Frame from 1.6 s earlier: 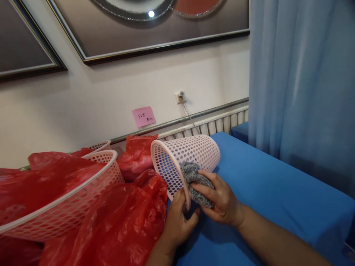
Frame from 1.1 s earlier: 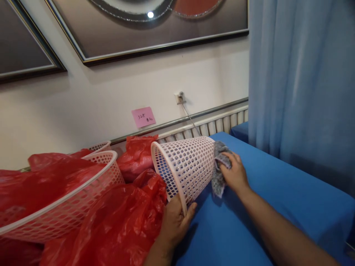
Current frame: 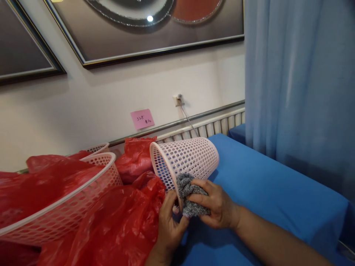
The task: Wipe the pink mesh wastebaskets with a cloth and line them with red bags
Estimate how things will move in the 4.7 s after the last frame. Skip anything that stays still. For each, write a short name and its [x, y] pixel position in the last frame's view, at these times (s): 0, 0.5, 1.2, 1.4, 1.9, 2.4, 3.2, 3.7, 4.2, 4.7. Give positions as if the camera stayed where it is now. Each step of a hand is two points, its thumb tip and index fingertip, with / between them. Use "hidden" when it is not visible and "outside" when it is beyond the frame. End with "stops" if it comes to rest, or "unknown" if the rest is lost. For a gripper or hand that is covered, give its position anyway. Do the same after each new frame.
gray cleaning cloth: [191, 195] [216, 168] [219, 165] [217, 167] [223, 166] [196, 196] [194, 205] [197, 170] [220, 162] [188, 199]
left hand: [190, 210]/[187, 190] [186, 204]/[188, 198] [188, 217]/[196, 204] [190, 219]/[198, 201] [189, 220]/[199, 205] [195, 209]/[191, 186] unknown
right hand: [201, 213]/[186, 199] [217, 167]/[215, 157] [219, 165]/[218, 153] [219, 164]/[219, 152] [223, 163]/[222, 154] [204, 216]/[191, 199] [201, 217]/[192, 196] [200, 179]/[196, 160] [223, 156]/[220, 149] [193, 222]/[180, 205]

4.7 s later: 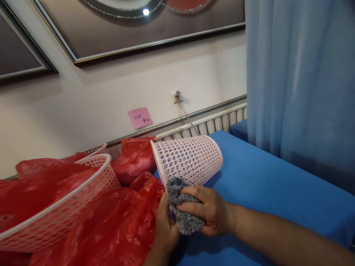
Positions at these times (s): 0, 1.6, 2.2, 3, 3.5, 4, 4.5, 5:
pink mesh wastebasket: [187, 162] [192, 158] [183, 163] [183, 163] [183, 162] [188, 159] [181, 166] [183, 162]
gray cleaning cloth: [184, 205] [192, 192] [220, 159] [216, 159] [219, 159] [194, 191] [218, 158] [190, 198]
left hand: [185, 206]/[179, 187] [192, 208]/[192, 198] [184, 202]/[186, 205] [189, 209]/[193, 212] [186, 211]/[194, 210] [190, 212]/[190, 210] [187, 205]/[189, 205] [190, 210]/[192, 206]
right hand: [190, 230]/[176, 213] [198, 214]/[187, 194] [221, 153]/[221, 147] [219, 157]/[216, 147] [221, 157]/[219, 147] [200, 211]/[187, 191] [220, 157]/[217, 147] [196, 210]/[187, 190]

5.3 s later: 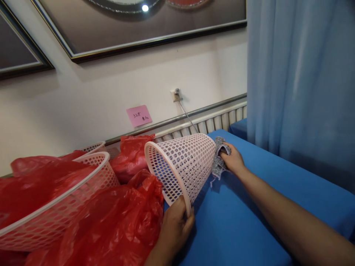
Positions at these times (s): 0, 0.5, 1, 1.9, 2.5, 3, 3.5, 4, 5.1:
pink mesh wastebasket: [181, 165] [181, 166] [182, 157] [179, 164] [185, 161] [187, 159] [189, 156] [182, 165] [183, 164]
gray cleaning cloth: [220, 156] [209, 163] [200, 193] [214, 160] [224, 158] [204, 177] [201, 188] [213, 164] [206, 176]
left hand: [190, 208]/[191, 213] [190, 216]/[195, 215] [191, 216]/[198, 209] [186, 203]/[191, 194] [188, 209]/[195, 209] [189, 211]/[200, 202] [195, 214]/[202, 201] [189, 207]/[192, 198] [192, 214]/[198, 212]
right hand: [221, 151]/[220, 142] [214, 163]/[210, 149] [205, 207]/[193, 185] [217, 159]/[215, 146] [226, 152]/[223, 144] [208, 180]/[201, 165] [206, 208]/[195, 186] [218, 164]/[212, 152] [211, 182]/[203, 166]

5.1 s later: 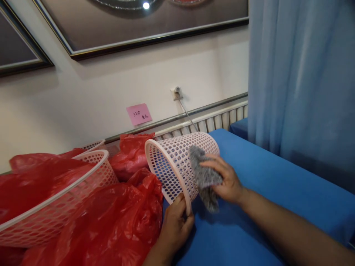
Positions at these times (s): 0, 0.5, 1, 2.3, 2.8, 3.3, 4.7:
pink mesh wastebasket: [181, 163] [184, 163] [190, 157] [184, 161] [184, 160] hidden [184, 163]
gray cleaning cloth: [205, 176] [224, 156] [199, 194] [223, 155] [209, 167] [205, 194] [224, 155]
left hand: [190, 214]/[196, 212] [188, 218]/[197, 212] [196, 211]/[195, 193] [190, 209]/[194, 209] [190, 213]/[198, 206] unknown
right hand: [210, 181]/[202, 166] [225, 152]/[221, 144] [204, 217]/[191, 199] [225, 151]/[222, 142] [214, 169]/[209, 156] [208, 209]/[198, 185] [225, 151]/[222, 142]

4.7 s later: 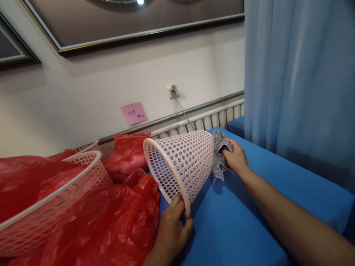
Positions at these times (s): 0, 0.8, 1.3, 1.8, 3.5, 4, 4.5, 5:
pink mesh wastebasket: [180, 163] hidden hidden [182, 156] [177, 167] [176, 167] [173, 158] [177, 162]
gray cleaning cloth: [220, 154] [215, 156] [219, 155] [198, 197] [218, 157] [207, 167] [193, 195] [200, 177]
right hand: [222, 150]/[219, 141] [219, 153]/[216, 143] [222, 152]/[218, 143] [202, 207]/[187, 194] [220, 155]/[216, 145] [213, 168]/[207, 155] [204, 220]/[187, 206] [207, 180]/[199, 169]

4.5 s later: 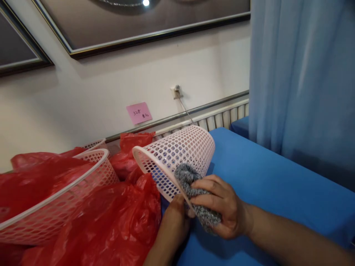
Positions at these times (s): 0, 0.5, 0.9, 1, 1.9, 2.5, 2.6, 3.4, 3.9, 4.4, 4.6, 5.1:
pink mesh wastebasket: [177, 157] [181, 161] [177, 164] [177, 164] [177, 167] [175, 161] [176, 162] [177, 160] [178, 169] [182, 159] [190, 158] [191, 158]
gray cleaning cloth: [196, 194] [203, 176] [207, 164] [197, 171] [204, 160] [192, 173] [193, 175] [198, 188] [199, 171] [192, 184] [191, 185] [190, 186]
left hand: [191, 210]/[194, 195] [183, 206]/[186, 199] [187, 215]/[192, 206] [189, 216]/[193, 203] [191, 226]/[202, 199] [190, 224]/[201, 204] [190, 224]/[201, 205] [195, 216]/[198, 203] [182, 209]/[183, 196] [187, 207]/[188, 192] [189, 204]/[190, 193] [187, 210]/[190, 209]
right hand: [207, 219]/[190, 204] [210, 179]/[202, 168] [206, 168]/[206, 154] [201, 191]/[198, 169] [207, 178]/[204, 157] [200, 196]/[194, 181] [203, 191]/[192, 181] [211, 207]/[198, 188] [208, 179]/[200, 164] [204, 197]/[192, 181] [204, 202]/[191, 186] [204, 201]/[190, 188]

